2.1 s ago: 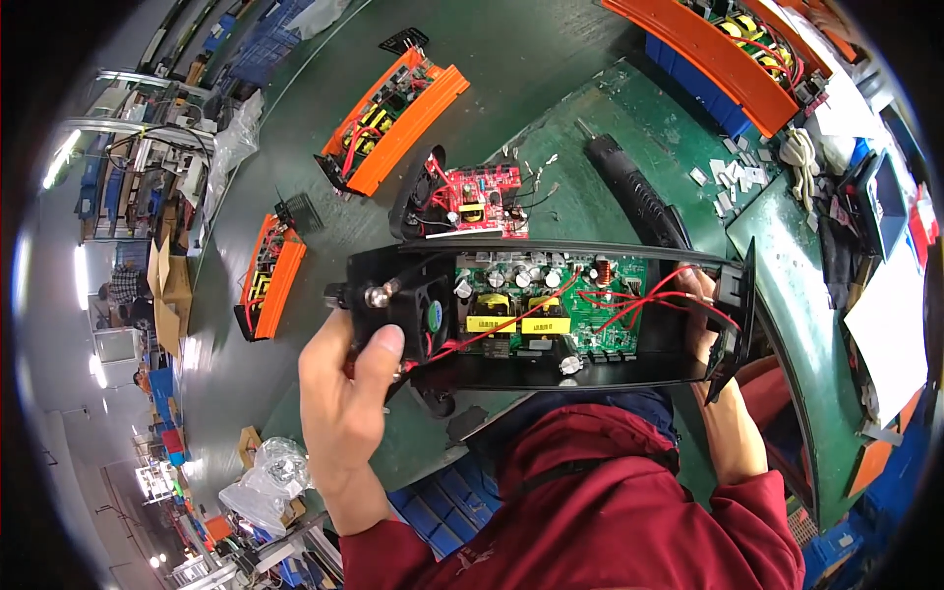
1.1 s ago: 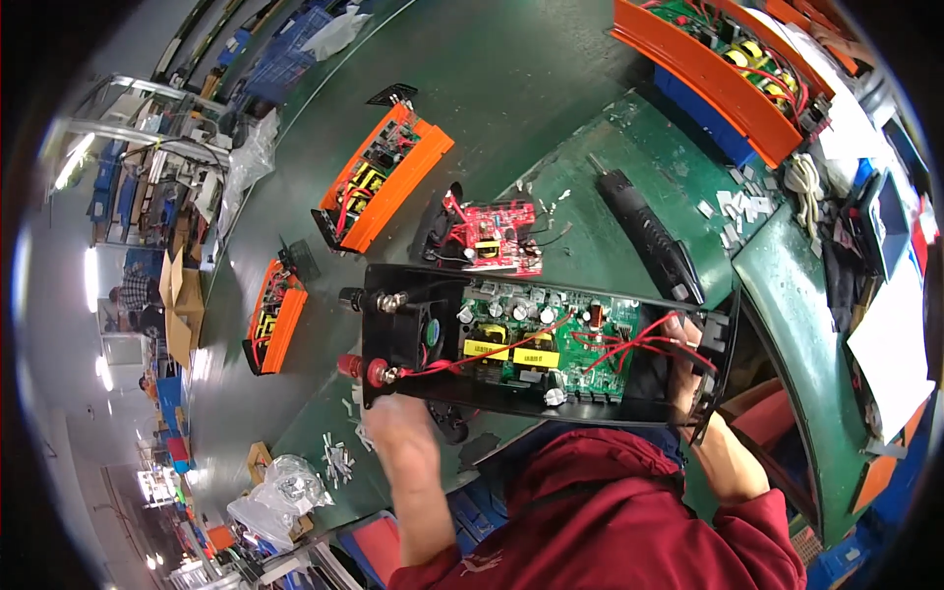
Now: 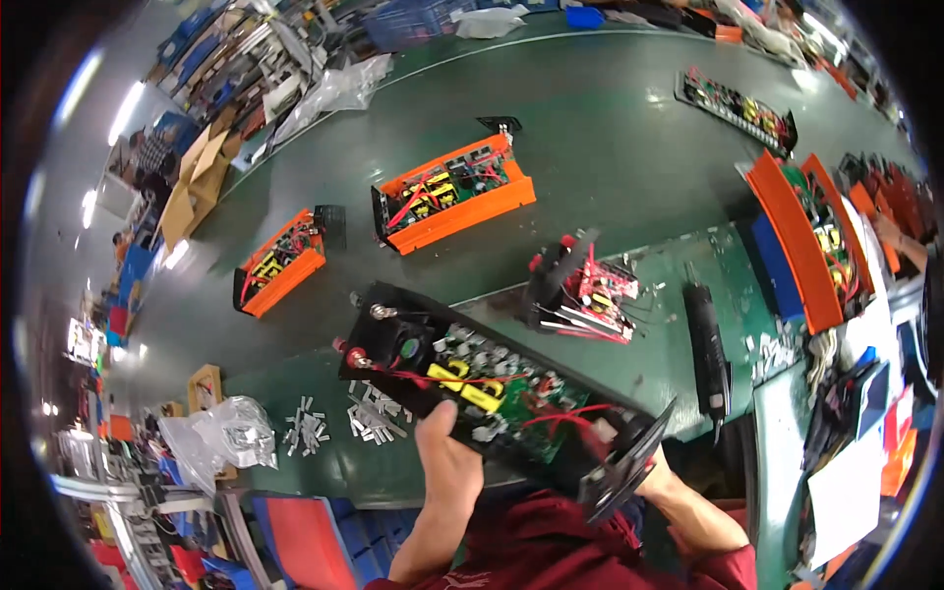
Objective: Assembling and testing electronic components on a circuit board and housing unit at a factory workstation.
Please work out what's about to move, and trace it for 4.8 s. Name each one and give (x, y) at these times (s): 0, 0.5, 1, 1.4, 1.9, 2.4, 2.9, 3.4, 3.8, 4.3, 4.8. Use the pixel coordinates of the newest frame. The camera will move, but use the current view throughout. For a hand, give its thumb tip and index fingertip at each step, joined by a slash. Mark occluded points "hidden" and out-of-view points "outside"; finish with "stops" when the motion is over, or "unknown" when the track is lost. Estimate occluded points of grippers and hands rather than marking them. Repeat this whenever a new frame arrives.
black inverter housing with circuit board: (501, 398) (416, 359) (328, 400) (254, 418) (206, 242) outside (619, 117) (583, 55) (633, 119) (747, 116) (716, 143)
left hand: (451, 412)/(439, 377) (360, 376)/(368, 346) (294, 424)/(311, 407) (228, 441)/(255, 434) (169, 230)/(216, 235) outside (523, 21)/(570, 89) (574, 2)/(603, 53) (579, 43)/(602, 92) (684, 18)/(654, 63) (662, 65)/(632, 90)
right hand: (595, 449)/(583, 423) (495, 206)/(495, 194) (400, 236)/(394, 226) (257, 304)/(265, 302) (236, 153)/(260, 191) outside/(537, 47) (779, 179)/(741, 177) (763, 195)/(752, 187) (741, 155)/(679, 178) (796, 156)/(748, 156) (757, 151)/(723, 187)

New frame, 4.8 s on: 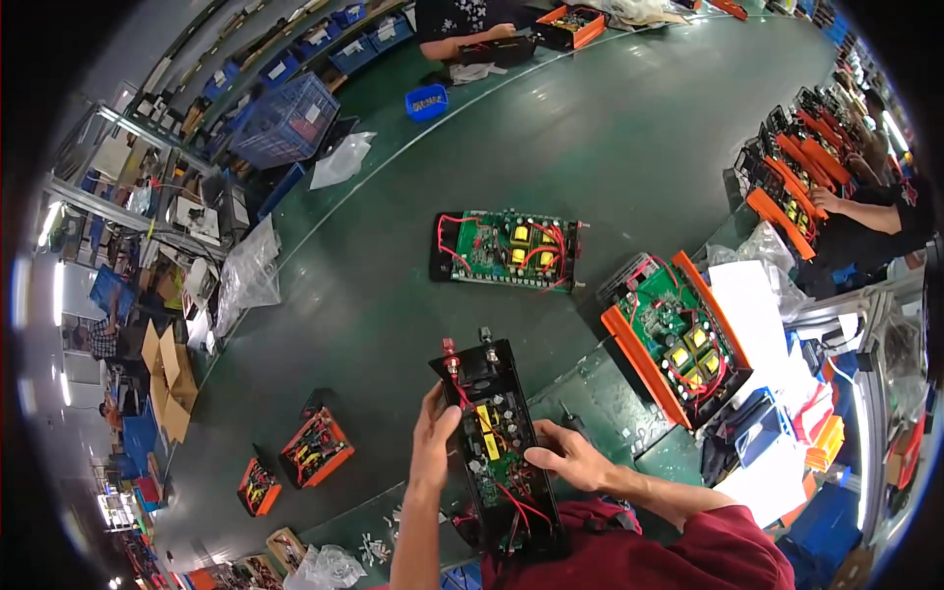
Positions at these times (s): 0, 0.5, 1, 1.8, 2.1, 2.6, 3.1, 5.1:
black inverter housing with circuit board: (497, 447) (488, 423) (501, 377) (481, 383) (477, 389) (430, 437) (407, 477) (431, 417)
green circuit board with black end panels: (506, 249) (506, 249) (506, 249) (506, 249) (506, 249) (506, 249) (424, 311) (785, 174)
left hand: (451, 410)/(447, 382) (463, 414)/(456, 393) (484, 416)/(453, 368) (457, 433)/(443, 383) (455, 437)/(444, 388) (404, 457)/(420, 444) (385, 496)/(399, 481) (405, 469)/(403, 454)
right hand: (521, 454)/(518, 440) (512, 425)/(509, 409) (531, 386)/(518, 365) (510, 410)/(510, 354) (507, 416)/(511, 360) (501, 363)/(502, 361) (454, 331)/(453, 317) (775, 187)/(776, 189)

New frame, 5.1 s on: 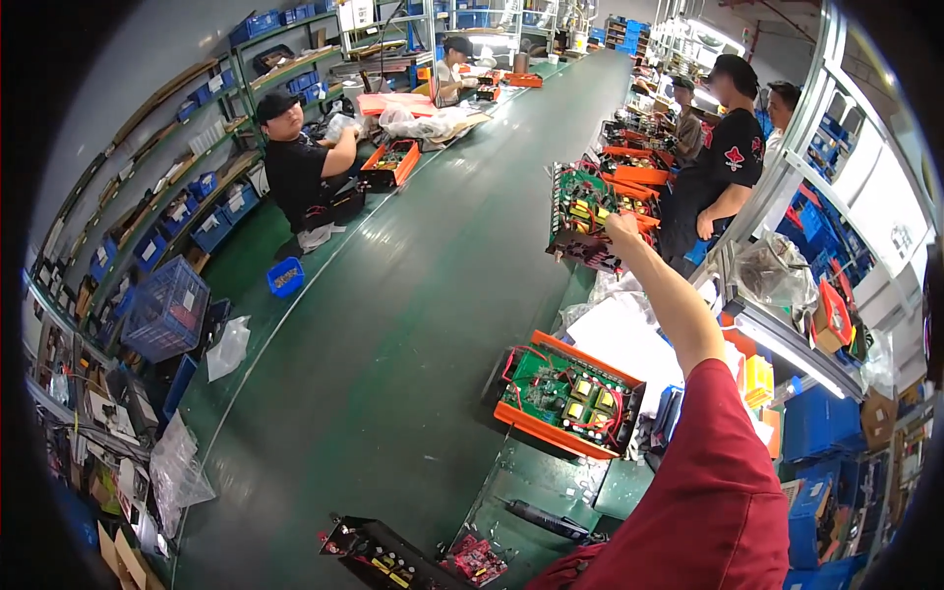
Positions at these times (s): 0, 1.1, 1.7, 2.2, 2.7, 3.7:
black inverter housing with circuit board: (391, 560) (393, 571) (394, 570) (403, 574) (403, 560) (388, 508)
green circuit board with black end panels: (586, 215) (413, 302) (377, 430) (449, 289) stops
left hand: outside outside outside outside (395, 589)/(400, 574) (403, 532)/(370, 521)
right hand: (581, 232)/(582, 233) (451, 289)/(455, 287) (382, 398)/(377, 395) (448, 285)/(445, 276) (431, 458)/(427, 456) (406, 486)/(381, 468)

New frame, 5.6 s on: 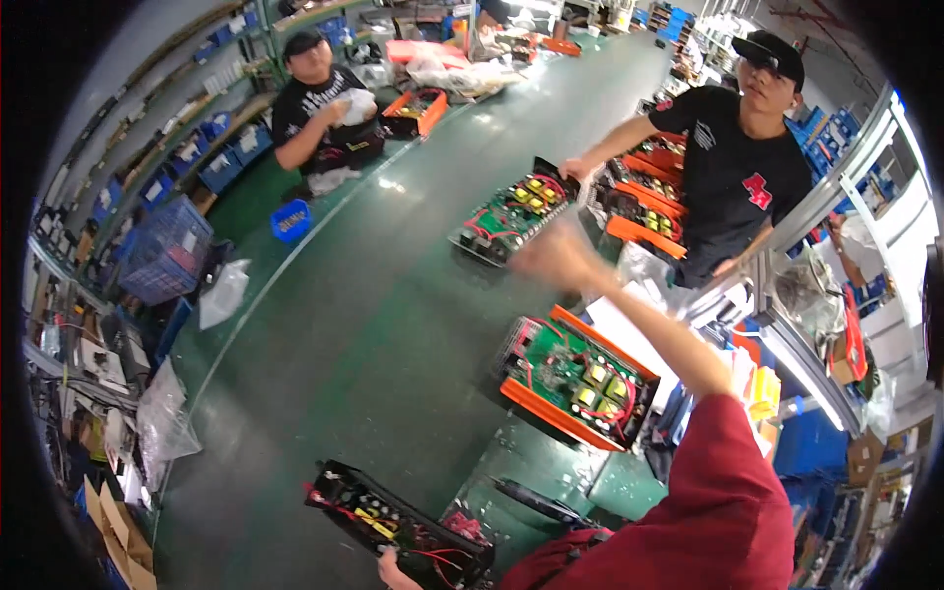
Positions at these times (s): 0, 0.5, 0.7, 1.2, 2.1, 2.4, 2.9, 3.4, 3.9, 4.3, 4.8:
black inverter housing with circuit board: (395, 528) (404, 506) (408, 506) (402, 510) (370, 490) (363, 464) (381, 458) (402, 518) (418, 570) (437, 568) (454, 563)
left hand: (393, 541)/(398, 528) (388, 527)/(404, 505) (393, 529)/(401, 510) (382, 538)/(382, 522) (373, 514)/(365, 492) (360, 487)/(347, 472) (392, 486)/(377, 471) (382, 531)/(407, 515) (393, 586)/(410, 570) (427, 568)/(437, 541) (442, 572)/(449, 553)
right hand: (556, 259)/(553, 258) (472, 500)/(467, 502) (478, 487)/(464, 503) (479, 539)/(458, 510) (461, 534)/(463, 470) (448, 493)/(454, 459) (455, 492)/(464, 450) (455, 548)/(452, 510) outside outside/(482, 581) outside/(506, 574)

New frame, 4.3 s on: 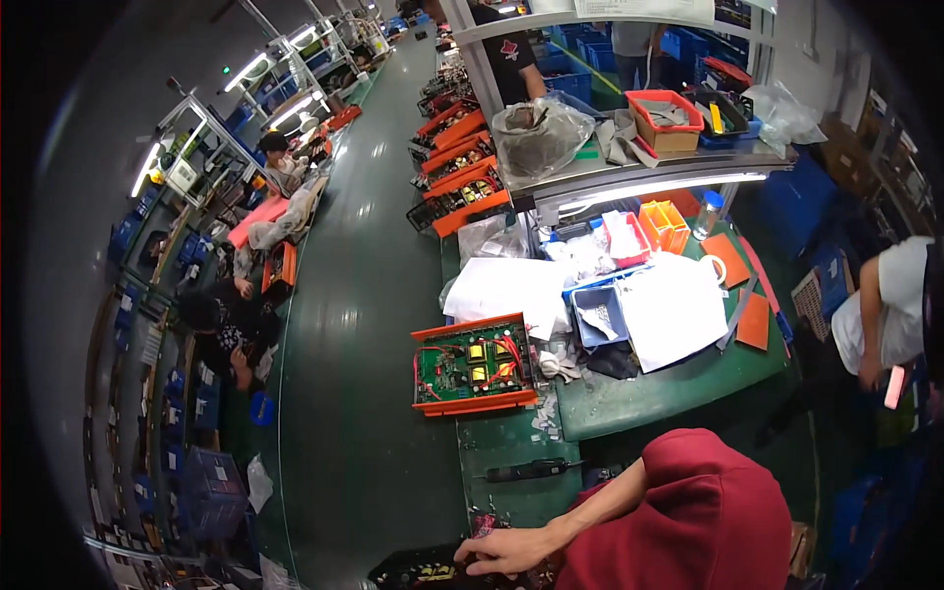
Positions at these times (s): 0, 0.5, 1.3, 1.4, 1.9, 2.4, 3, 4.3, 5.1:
black inverter housing with circuit board: (440, 571) (455, 562) (467, 556) (465, 561) (457, 557) (465, 549) (471, 557) (443, 521) (440, 548)
left hand: (451, 577)/(460, 556) (470, 575)/(479, 560) (468, 571)/(483, 542) (469, 572)/(483, 540) (459, 575)/(471, 549) (463, 562)/(477, 537) (479, 575)/(495, 557) (459, 555)/(456, 546) (423, 569)/(430, 565)
right hand: (467, 572)/(457, 562) (486, 563)/(478, 549) (529, 457)/(529, 455) (526, 463)/(522, 457) (506, 493)/(495, 484) (496, 509)/(487, 501) (506, 520)/(496, 514) (468, 517)/(468, 510) (470, 538)/(468, 519)

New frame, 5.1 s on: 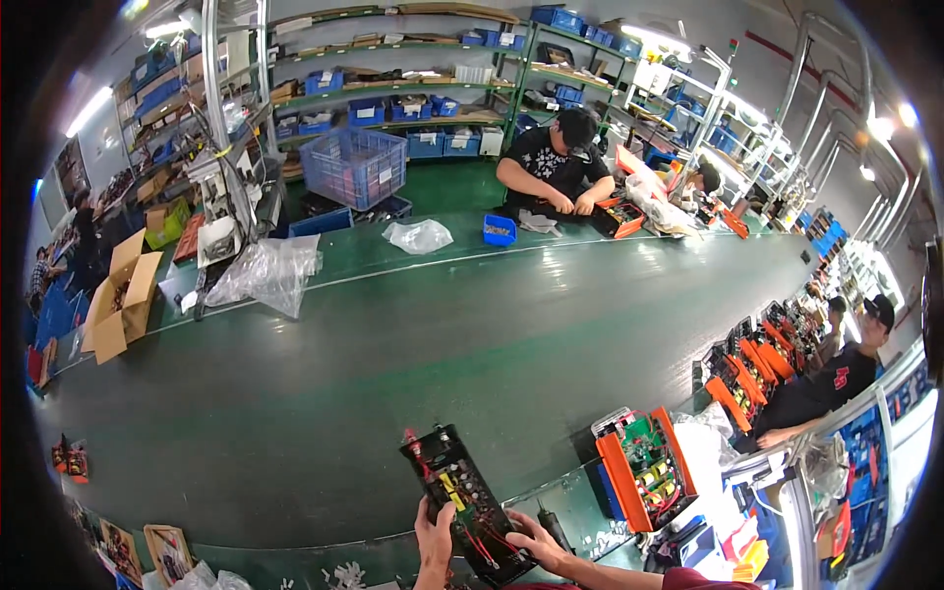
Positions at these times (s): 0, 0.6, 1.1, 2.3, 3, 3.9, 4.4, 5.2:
black inverter housing with circuit board: (468, 504) (450, 528) (431, 544) outside (416, 537) (452, 479) (535, 460) (507, 501)
left hand: (448, 502)/(429, 491) (433, 538)/(411, 522) (422, 555)/(403, 542) outside (393, 556)/(400, 538) (426, 525)/(419, 503) (474, 530)/(462, 504) (493, 523)/(487, 514)
right hand: (503, 536)/(501, 517) (500, 541)/(490, 538) (506, 569)/(491, 560) (447, 588)/(431, 571) (493, 583)/(475, 554) (492, 536)/(479, 514) (549, 519)/(535, 501) (528, 560)/(515, 540)

